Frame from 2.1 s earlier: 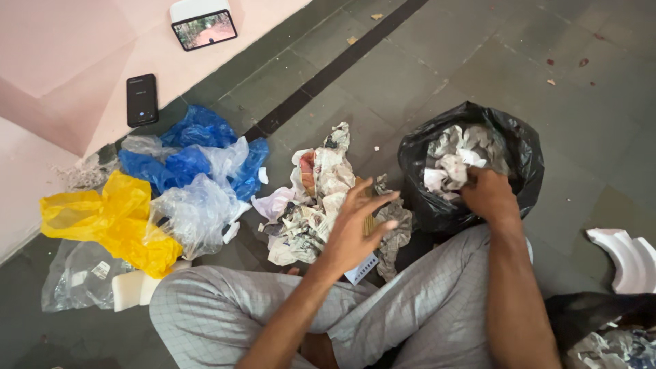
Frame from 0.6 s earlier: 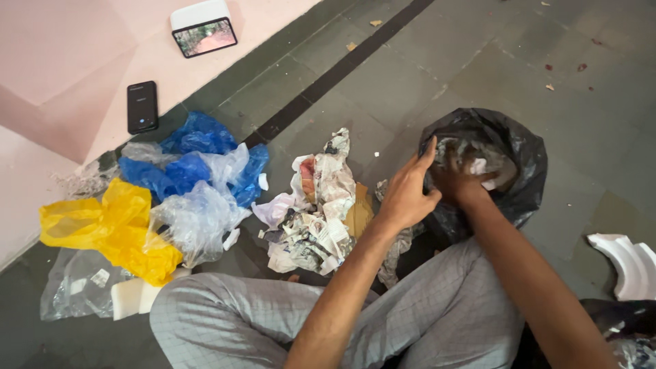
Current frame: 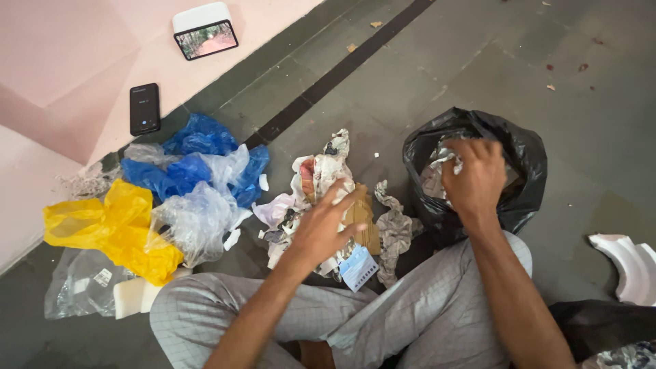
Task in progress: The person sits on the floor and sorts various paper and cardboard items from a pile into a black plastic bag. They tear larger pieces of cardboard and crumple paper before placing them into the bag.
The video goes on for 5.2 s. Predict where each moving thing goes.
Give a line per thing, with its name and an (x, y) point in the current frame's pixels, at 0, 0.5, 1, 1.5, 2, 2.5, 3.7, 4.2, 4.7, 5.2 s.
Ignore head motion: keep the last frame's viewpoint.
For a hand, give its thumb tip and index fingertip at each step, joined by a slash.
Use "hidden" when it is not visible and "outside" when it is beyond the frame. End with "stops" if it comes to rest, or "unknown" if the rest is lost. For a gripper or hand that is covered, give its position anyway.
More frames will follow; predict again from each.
crumpled newspaper with red print: (441, 174) (456, 180) stops
stained white newspaper sheet: (302, 228) (325, 234) (336, 223) (346, 209) (355, 194) (357, 191) (350, 194) (345, 207) (326, 213) (332, 224)
left hand: (362, 229)/(361, 188) (323, 235)/(321, 201) (343, 238)/(336, 210) (337, 218)/(331, 204) (318, 207)/(314, 192) (311, 216)/(311, 198) (317, 208)/(306, 185) (353, 228)/(323, 175) (327, 229)/(329, 200) (329, 237)/(320, 179)
right hand: (450, 162)/(448, 146) (351, 261)/(330, 219) (364, 224)/(354, 208) (369, 192)/(371, 192) (391, 176)/(404, 184) (405, 165)/(416, 170) (388, 183)/(387, 173) (363, 210)/(356, 189) (352, 219)/(357, 166) (343, 240)/(337, 212)

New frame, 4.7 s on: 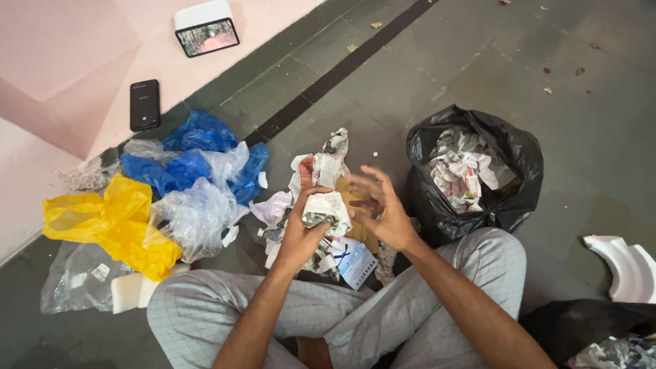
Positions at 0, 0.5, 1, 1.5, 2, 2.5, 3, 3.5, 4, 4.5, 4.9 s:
stained white newspaper sheet: (326, 210) (332, 221) (348, 217) (338, 216) (393, 175) (515, 143) (470, 151) (472, 157) (466, 143) (446, 171) (446, 171)
left hand: (326, 228)/(328, 198) (329, 235)/(320, 178) (354, 224)/(334, 184) (309, 204)/(333, 187) (347, 215)/(349, 195) (359, 229)/(358, 211) (467, 195)/(453, 167) (457, 200)/(448, 167) (444, 212)/(449, 179) (322, 222)/(322, 199) (313, 219)/(311, 198)
right hand: (351, 217)/(357, 165) (342, 238)/(337, 210) (343, 232)/(344, 212) (349, 227)/(348, 213) (410, 187)/(406, 182) (520, 169)/(532, 149) (455, 177)/(451, 169) (444, 182)/(446, 175) (446, 165)/(451, 160) (385, 181)/(387, 178) (358, 281)/(328, 231)

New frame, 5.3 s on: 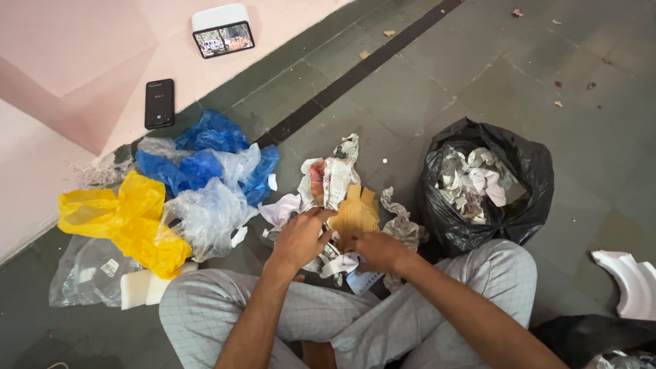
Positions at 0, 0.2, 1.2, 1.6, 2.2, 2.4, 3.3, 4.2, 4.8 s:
blue and white paper card: (362, 275) (363, 266) (351, 208) (353, 210) (350, 217) (424, 175) (473, 181) (478, 179) (478, 179)
left hand: (334, 234)/(334, 213) (336, 235)/(334, 214) (330, 209)/(328, 190) (328, 206)/(325, 189) (322, 199)/(323, 188) (312, 193)/(323, 191) (327, 199)/(332, 197) stops
right hand: (360, 275)/(345, 252) (364, 271)/(352, 243) (371, 202)/(373, 200) (372, 201)/(375, 201) (374, 209)/(374, 205) (465, 173)/(465, 171) (486, 168)/(491, 159) (358, 226)/(358, 219) (358, 225)/(357, 218)

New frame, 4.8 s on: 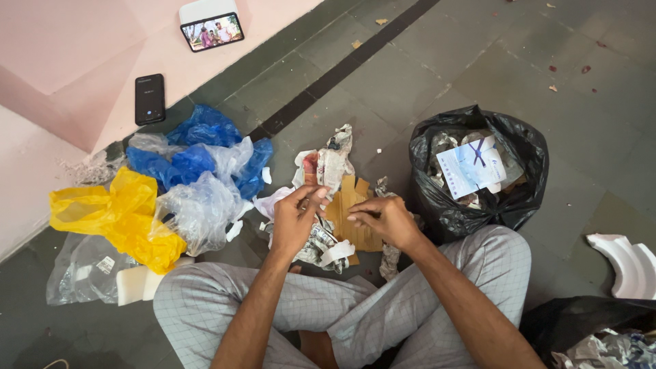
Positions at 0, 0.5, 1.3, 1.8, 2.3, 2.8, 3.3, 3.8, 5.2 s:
small brown cardboard scrap: hidden hidden hidden hidden hidden hidden hidden (352, 210) (362, 182)
crumpled newspaper with bold black print: (321, 245) (321, 245) (321, 245) (321, 245) (323, 246) (335, 244) (344, 248) (348, 242) (348, 242)
left hand: (323, 193)/(328, 189) (325, 194)/(329, 190) (339, 241)/(336, 221) (339, 241)/(336, 220) (330, 262)/(340, 232) (331, 233)/(341, 227) (339, 233)/(340, 218) (351, 226)/(355, 214) (358, 202)/(331, 160)
right hand: (352, 217)/(350, 209) (354, 219)/(361, 212) (350, 219)/(350, 217) (349, 234)/(360, 229) (347, 237)/(353, 239) (352, 212)/(361, 211) (349, 225)/(353, 223) (370, 215)/(361, 196) (382, 177)/(379, 166)

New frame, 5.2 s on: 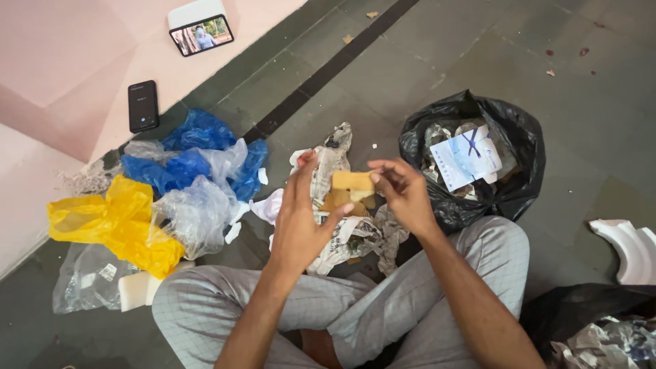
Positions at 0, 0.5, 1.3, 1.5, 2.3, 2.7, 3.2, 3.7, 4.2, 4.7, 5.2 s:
small brown cardboard scrap: (353, 181) (331, 196) (331, 205) (332, 208) (337, 205) (336, 205) (334, 199) (401, 179) (470, 160) stops
large torn brown cardboard piece: (346, 202) (346, 202) (346, 202) (346, 202) (346, 202) (346, 202) (346, 202) (346, 202) (346, 202) (332, 202) (320, 206)
left hand: (343, 203)/(314, 162) (323, 205)/(325, 200) (331, 208)/(331, 203) (332, 209)/(331, 204) (334, 214)/(335, 207) (335, 211)/(335, 203) (321, 206)/(325, 190) (336, 213)/(335, 198) (339, 218)/(340, 207) (329, 217)/(330, 211) (330, 221)/(313, 186)
right hand: (372, 176)/(369, 165) (350, 200)/(347, 182) (349, 202)/(343, 189) (349, 203)/(343, 191) (354, 197)/(348, 193) (353, 197)/(349, 195) (357, 198)/(351, 193) (466, 150)/(467, 138) (430, 157)/(434, 136) (348, 208)/(352, 182) (356, 200)/(353, 182)

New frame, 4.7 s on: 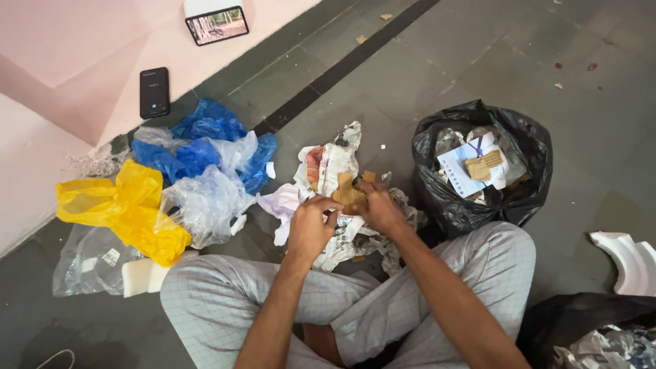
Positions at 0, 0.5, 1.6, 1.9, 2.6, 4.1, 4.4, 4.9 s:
large torn brown cardboard piece: (352, 195) (346, 197) (338, 185) (341, 181) (344, 183) (376, 198) (430, 182) (542, 148)
left hand: (338, 212)/(340, 206) (338, 216)/(324, 180) (325, 201)/(292, 155) (326, 199)/(307, 155) (324, 203)/(320, 165) (328, 229)/(356, 218) (373, 225)/(403, 197) (444, 177)/(438, 145)
right hand: (355, 205)/(359, 180) (364, 197)/(362, 180) (358, 187)/(372, 157) (359, 188)/(375, 155) (365, 208)/(374, 159) (422, 160)/(403, 158) (477, 159)/(490, 140) (610, 165)/(603, 153)

